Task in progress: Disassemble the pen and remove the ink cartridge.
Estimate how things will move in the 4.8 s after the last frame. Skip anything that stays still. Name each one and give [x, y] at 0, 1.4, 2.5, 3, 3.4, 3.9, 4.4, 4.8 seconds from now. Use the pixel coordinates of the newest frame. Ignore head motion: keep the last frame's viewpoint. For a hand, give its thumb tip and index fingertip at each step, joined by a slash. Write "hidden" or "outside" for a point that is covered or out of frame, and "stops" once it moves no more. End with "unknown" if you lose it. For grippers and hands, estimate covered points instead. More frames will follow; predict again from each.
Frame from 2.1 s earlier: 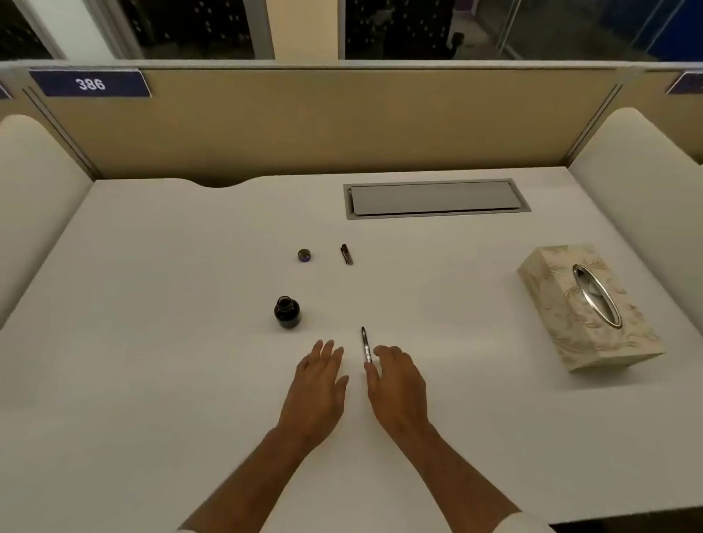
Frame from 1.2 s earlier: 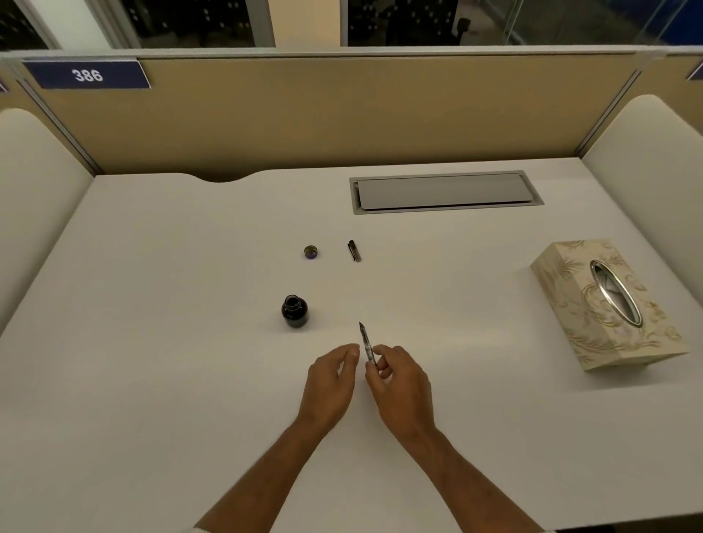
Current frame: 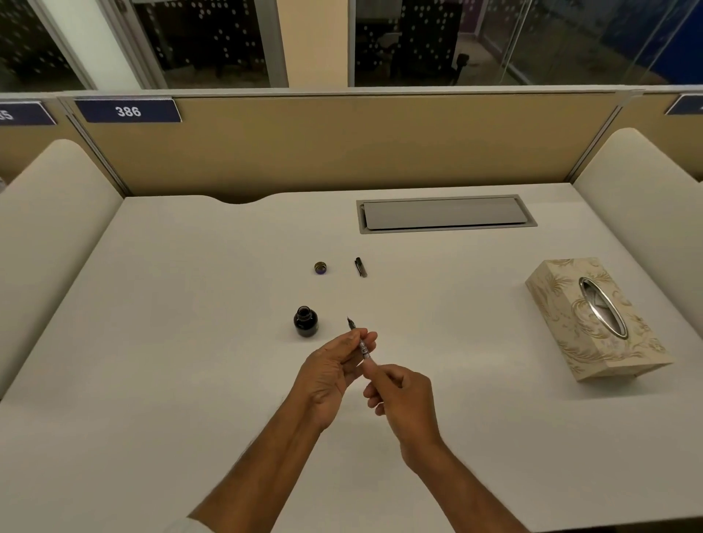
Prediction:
pen nib section with red-ended ink cartridge: [358, 336] [363, 326] [365, 321] [365, 321] [362, 322] [348, 312] [349, 326] [346, 333]
silver patterned pen barrel: [367, 356] [383, 365] [382, 359] [381, 362] [385, 367] [391, 365] [389, 361] [384, 364]
left hand: [358, 338]/[368, 336] [362, 326]/[373, 324] [364, 319]/[376, 317] [362, 317]/[374, 316] [357, 312]/[366, 311] [340, 297]/[346, 294] [341, 312]/[347, 309] [340, 318]/[346, 315]
right hand: [370, 361]/[361, 378] [369, 354]/[371, 348] [373, 342]/[366, 344] [371, 341]/[365, 345] [371, 355]/[372, 349] [392, 370]/[397, 368] [386, 361]/[390, 365] [381, 366]/[384, 371]

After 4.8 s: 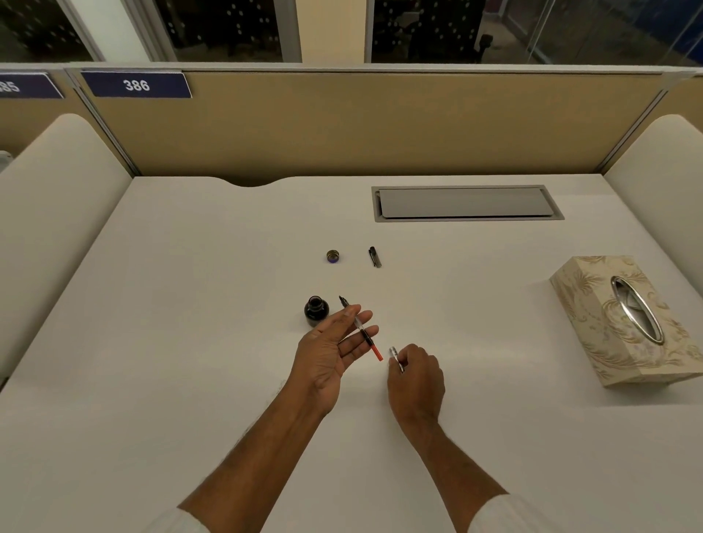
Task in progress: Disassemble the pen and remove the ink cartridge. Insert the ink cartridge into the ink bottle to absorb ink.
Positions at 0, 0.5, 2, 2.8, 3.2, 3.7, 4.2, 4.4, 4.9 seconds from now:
pen nib section with red-ended ink cartridge: [360, 327] [358, 332] [331, 315] [323, 306] [319, 302] [316, 299] stops
left hand: [354, 311]/[360, 308] [351, 314]/[358, 312] [329, 310]/[339, 308] [323, 305]/[339, 306] [323, 301]/[335, 302] [321, 298]/[334, 298] [319, 294]/[329, 294] stops
right hand: [394, 362]/[398, 367] [391, 364]/[397, 368] [348, 333]/[344, 327] [334, 313]/[328, 305] [332, 306]/[326, 299] [330, 297]/[323, 291] [327, 294]/[320, 289] stops

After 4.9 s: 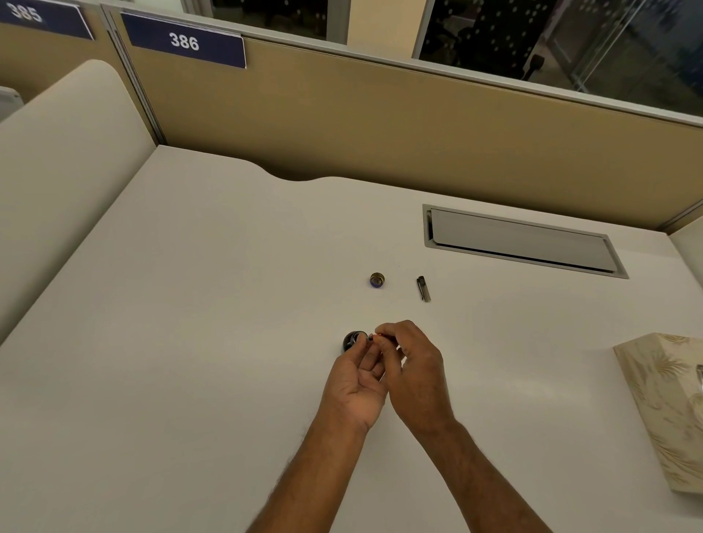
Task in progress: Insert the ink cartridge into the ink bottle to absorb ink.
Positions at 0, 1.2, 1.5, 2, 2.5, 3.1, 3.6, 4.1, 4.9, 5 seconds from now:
right hand: [385, 339]/[377, 335] [376, 335]/[372, 334] [372, 335]/[372, 335] [371, 336]/[371, 331] [371, 335]/[366, 329] [368, 337]/[363, 330] [370, 337]/[360, 327] [365, 337]/[356, 330] [365, 335]/[362, 323] [365, 334]/[361, 324]

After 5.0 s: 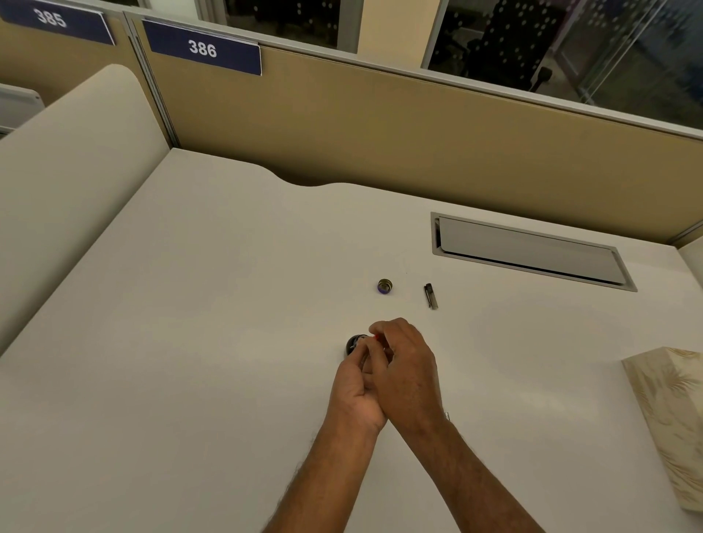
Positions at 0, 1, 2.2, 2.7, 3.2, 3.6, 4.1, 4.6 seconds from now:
pen nib section with red-ended ink cartridge: [373, 339] [369, 339] [369, 337] [372, 339] [375, 344] [382, 353] [391, 362] [399, 369]
left hand: [374, 339]/[391, 338] [369, 343]/[387, 338] [371, 339]/[388, 336] [374, 341]/[392, 339] [377, 342]/[396, 342] [385, 348]/[403, 352] [389, 357]/[401, 359] [399, 371]/[411, 378]
right hand: [374, 339]/[370, 330] [374, 341]/[367, 331] [374, 341]/[366, 332] [374, 342]/[372, 334] [377, 346]/[375, 338] [387, 360]/[385, 352] [396, 371]/[393, 366] [402, 382]/[406, 381]

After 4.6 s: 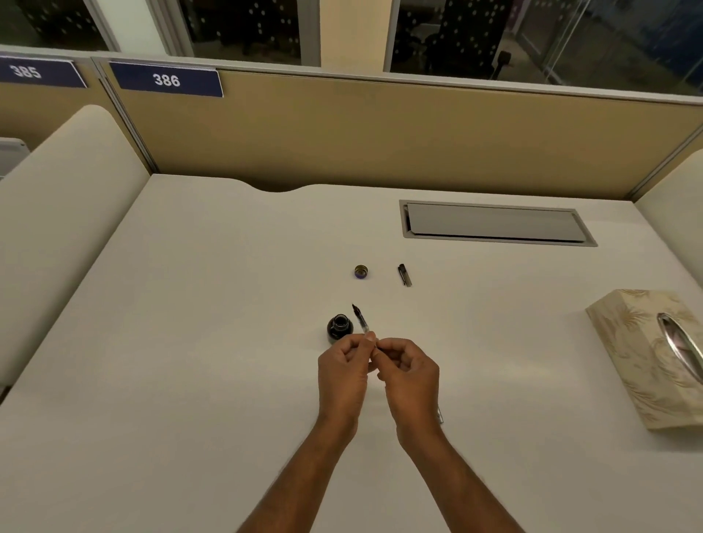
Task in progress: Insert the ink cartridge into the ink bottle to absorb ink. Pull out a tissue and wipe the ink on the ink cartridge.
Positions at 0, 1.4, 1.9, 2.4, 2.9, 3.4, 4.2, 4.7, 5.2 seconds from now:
pen nib section with red-ended ink cartridge: [369, 334] [533, 375] [598, 370] [644, 354] [676, 357] [702, 360] [689, 359] stops
left hand: [369, 336]/[382, 341] [533, 369]/[532, 366] [603, 362]/[596, 359] [646, 345]/[642, 346] [676, 349]/[680, 351] outside [695, 346]/[694, 347] stops
right hand: [373, 345]/[376, 343] [557, 393]/[552, 387] outside [695, 364]/[691, 349] [691, 358]/[675, 345] [689, 369]/[672, 343] [674, 364]/[674, 343] [698, 352]/[694, 349] outside

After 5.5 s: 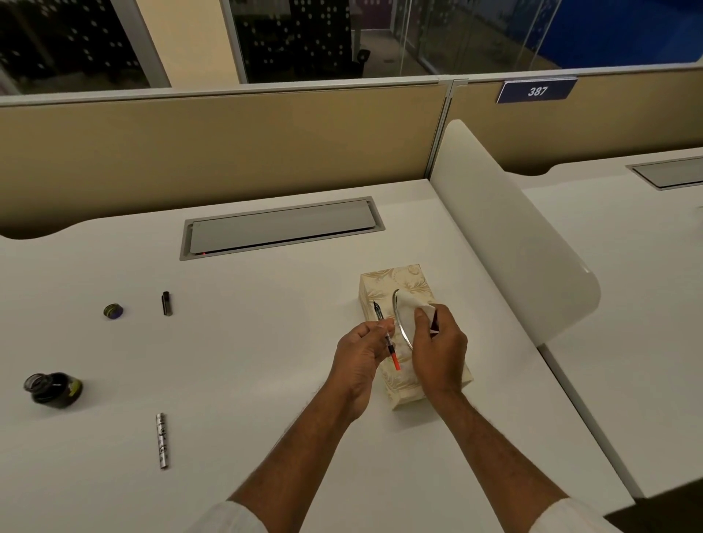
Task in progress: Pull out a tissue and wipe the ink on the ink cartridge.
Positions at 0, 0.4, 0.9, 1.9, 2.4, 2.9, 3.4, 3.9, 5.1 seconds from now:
pen nib section with red-ended ink cartridge: [387, 335] [385, 335] [357, 330] [175, 395] [112, 441] [97, 462] [106, 462] [104, 458] [132, 481]
white paper tissue: [412, 311] [421, 302] [370, 285] [209, 322] [108, 367] [103, 382] [151, 377] [152, 370] [150, 365]
left hand: [389, 322]/[398, 325] [389, 323]/[398, 325] [356, 316]/[371, 323] [185, 369]/[197, 378] [128, 395]/[137, 409] [94, 423]/[140, 422] [109, 436]/[142, 446] [108, 428]/[137, 442] [136, 443]/[172, 442]
right hand: [423, 307]/[421, 305] [434, 292]/[432, 294] [398, 270]/[392, 270] [247, 305]/[213, 302] [126, 360]/[114, 344] [115, 377]/[108, 359] [158, 371]/[125, 354] [223, 334]/[171, 337] [185, 364]/[170, 348]

